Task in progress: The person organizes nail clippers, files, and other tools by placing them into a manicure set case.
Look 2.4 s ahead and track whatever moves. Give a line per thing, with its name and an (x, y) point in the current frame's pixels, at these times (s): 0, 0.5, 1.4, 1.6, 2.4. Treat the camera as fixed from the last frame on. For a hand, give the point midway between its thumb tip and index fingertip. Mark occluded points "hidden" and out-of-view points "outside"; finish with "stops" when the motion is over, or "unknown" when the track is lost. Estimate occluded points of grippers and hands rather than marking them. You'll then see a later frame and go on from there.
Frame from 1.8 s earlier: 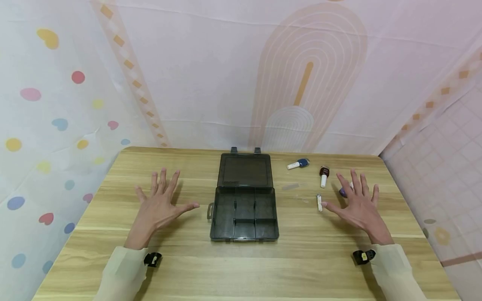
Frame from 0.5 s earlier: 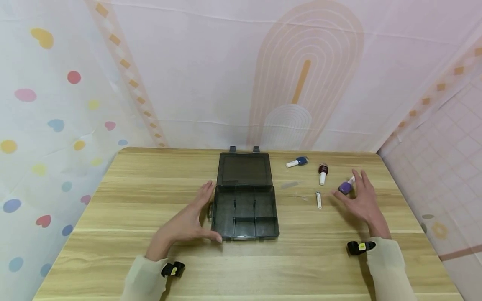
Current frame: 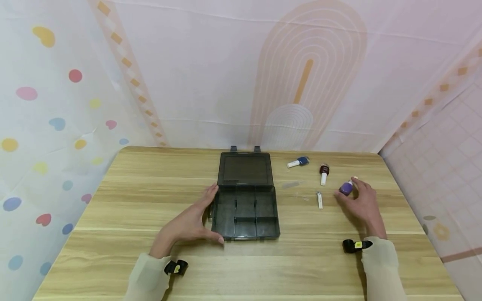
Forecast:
purple nail polish bottle: (347, 187) (348, 186) (343, 183) (342, 181) (326, 177)
right hand: (333, 184) (333, 187) (329, 184) (327, 183) (314, 180)

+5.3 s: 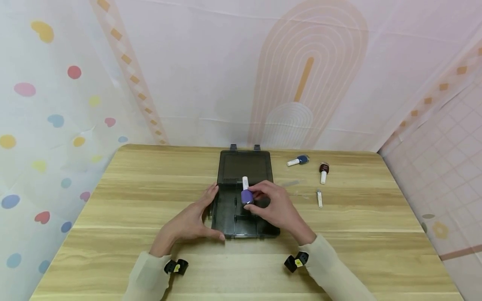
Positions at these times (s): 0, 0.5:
purple nail polish bottle: (246, 193) (233, 200)
right hand: (236, 199) (223, 203)

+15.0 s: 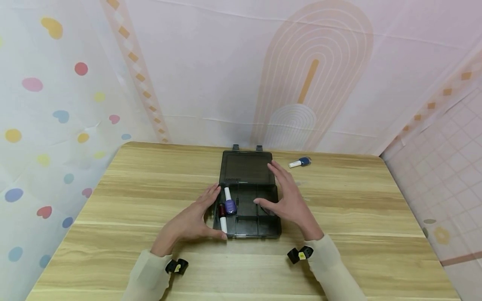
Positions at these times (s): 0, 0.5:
right hand: (251, 182) (261, 177)

